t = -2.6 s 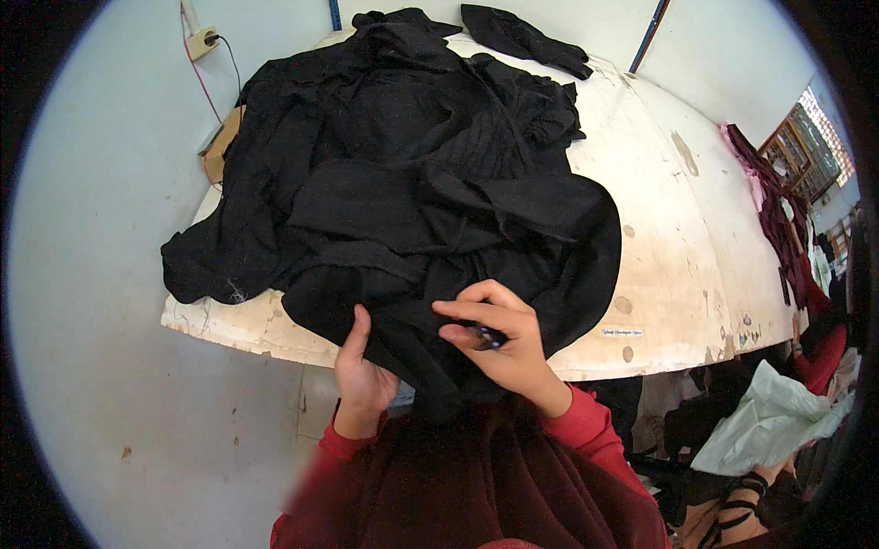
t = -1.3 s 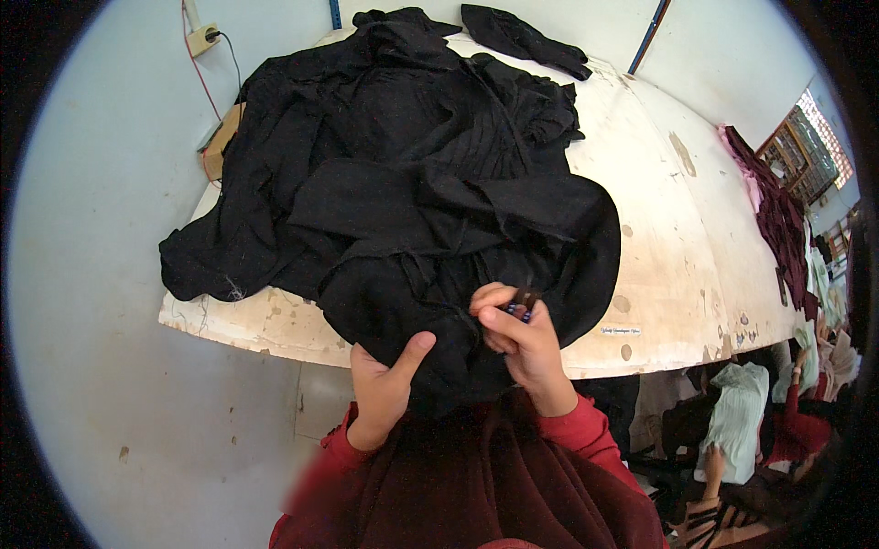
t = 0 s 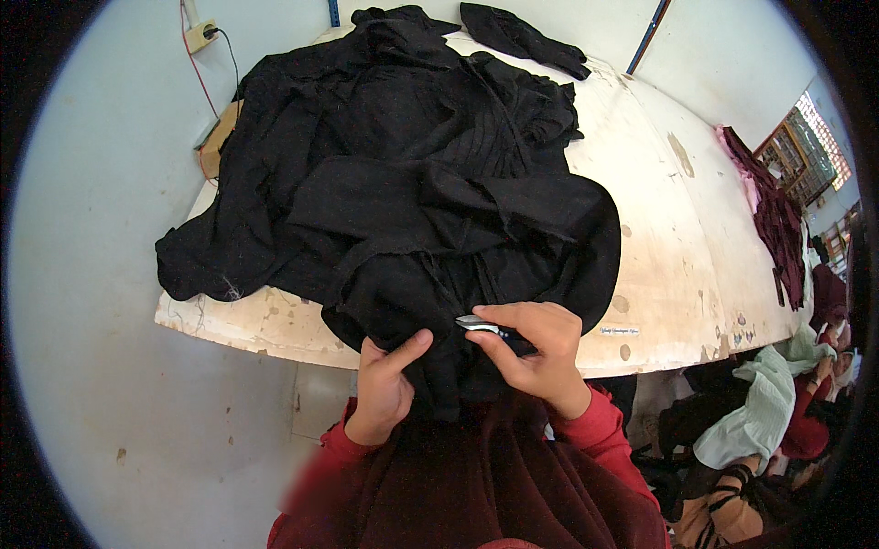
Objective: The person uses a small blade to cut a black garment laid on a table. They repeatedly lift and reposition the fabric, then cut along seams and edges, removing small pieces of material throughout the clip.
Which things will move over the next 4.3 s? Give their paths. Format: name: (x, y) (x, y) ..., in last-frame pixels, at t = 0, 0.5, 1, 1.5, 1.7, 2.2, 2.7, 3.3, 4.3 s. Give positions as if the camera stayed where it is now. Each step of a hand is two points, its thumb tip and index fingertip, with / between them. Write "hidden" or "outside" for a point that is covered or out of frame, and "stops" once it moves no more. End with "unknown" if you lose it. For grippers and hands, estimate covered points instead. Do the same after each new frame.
black pleated garment: (460, 240) (458, 240) (453, 241) (441, 238) (441, 238) (446, 246) (450, 254) (460, 252) (458, 244)
blue-handled thread snips: (486, 328) (482, 327) (535, 319) (659, 291) (589, 299) (486, 370) (501, 368) (490, 347) (484, 326)
left hand: (425, 338)/(415, 296) (424, 338)/(408, 293) (401, 327)/(389, 289) (334, 309)/(348, 276) (333, 310)/(351, 272) (393, 320)/(392, 282) (405, 316)/(394, 284) (428, 326)/(414, 307) (428, 318)/(408, 285)
right hand: (472, 334)/(482, 313) (469, 334)/(478, 314) (503, 301)/(506, 300) (640, 269)/(641, 260) (557, 280)/(559, 273) (443, 348)/(445, 338) (462, 355)/(461, 345) (456, 335)/(458, 324) (475, 338)/(480, 314)

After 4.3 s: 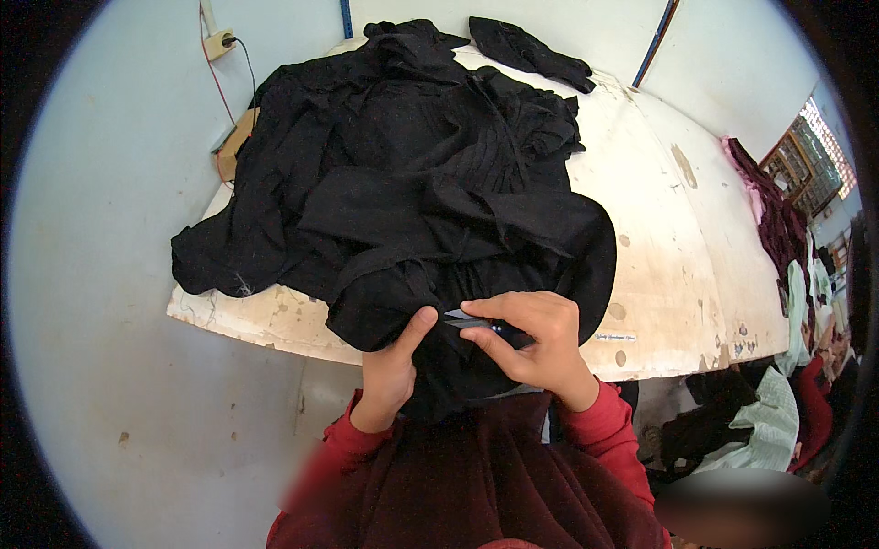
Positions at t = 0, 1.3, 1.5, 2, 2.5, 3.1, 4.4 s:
black pleated garment: (456, 247) (455, 250) (460, 241) (546, 237) (573, 152) (471, 209) (460, 247)
blue-handled thread snips: (477, 323) (550, 226) (556, 218) (645, 208) (743, 202) hidden (527, 337)
left hand: (426, 316)/(409, 285) (292, 226)/(276, 180) (494, 188)/(459, 170) (603, 171)/(599, 153) (438, 72)/(444, 37) (373, 221)/(337, 184) (459, 299)/(451, 289)
right hand: (468, 334)/(472, 311) (609, 218)/(617, 200) (528, 229)/(523, 217) (586, 219)/(584, 197) (719, 159)/(723, 158) (539, 231)/(553, 203) (501, 336)/(504, 322)

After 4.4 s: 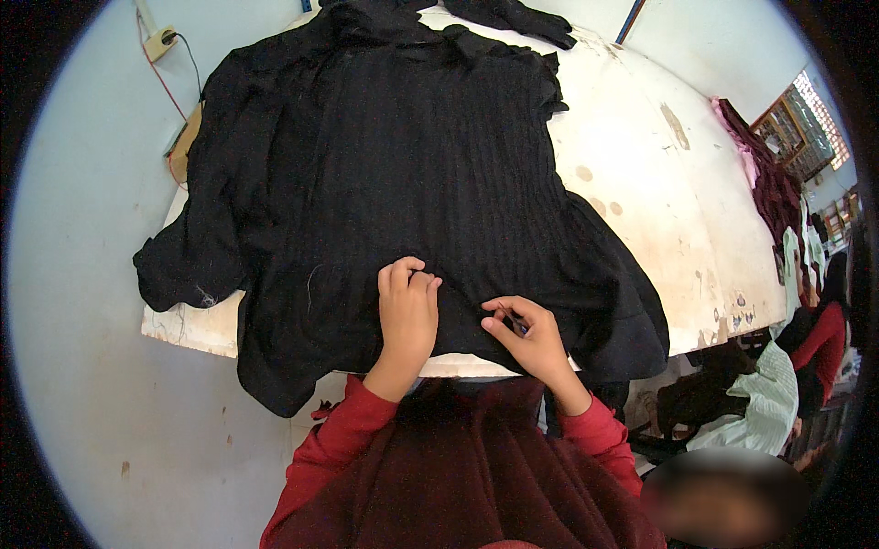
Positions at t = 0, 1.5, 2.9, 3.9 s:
blue-handled thread snips: (514, 323) (477, 281) (500, 276) (458, 279)
left hand: (436, 283)/(427, 273) (426, 270)/(424, 267) (434, 295)/(419, 279) (411, 275)/(410, 274)
right hand: (485, 323)/(487, 306) (467, 295)/(471, 265) (481, 286)/(486, 269) (447, 285)/(452, 271)

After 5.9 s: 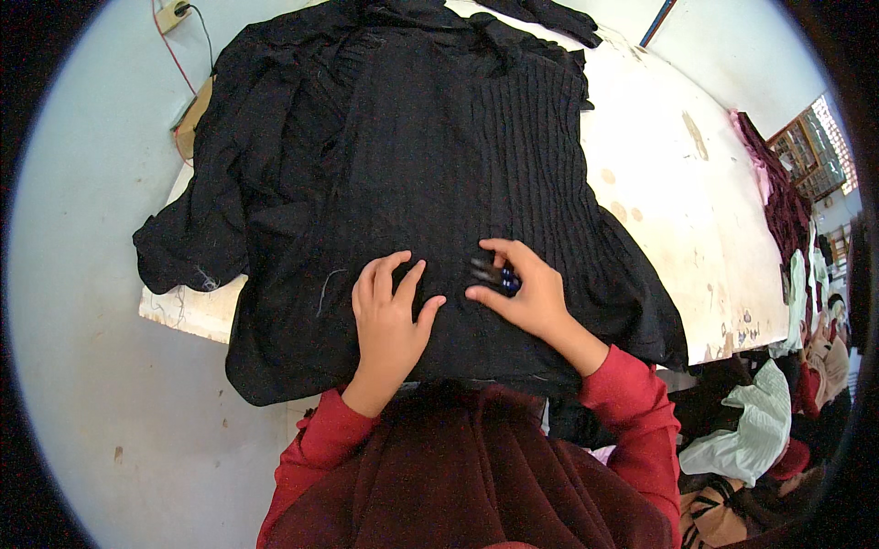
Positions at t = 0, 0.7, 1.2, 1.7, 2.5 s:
blue-handled thread snips: (496, 276) (504, 294) (462, 285) (461, 281) (469, 275)
left hand: (433, 296)/(420, 267) (419, 285)/(414, 284) (417, 278)/(414, 277) (413, 275)/(411, 274) (404, 283)/(398, 279)
right hand: (472, 292)/(485, 248) (487, 306)/(490, 272) (449, 294)/(455, 276) (449, 288)/(455, 272) (449, 290)/(453, 265)

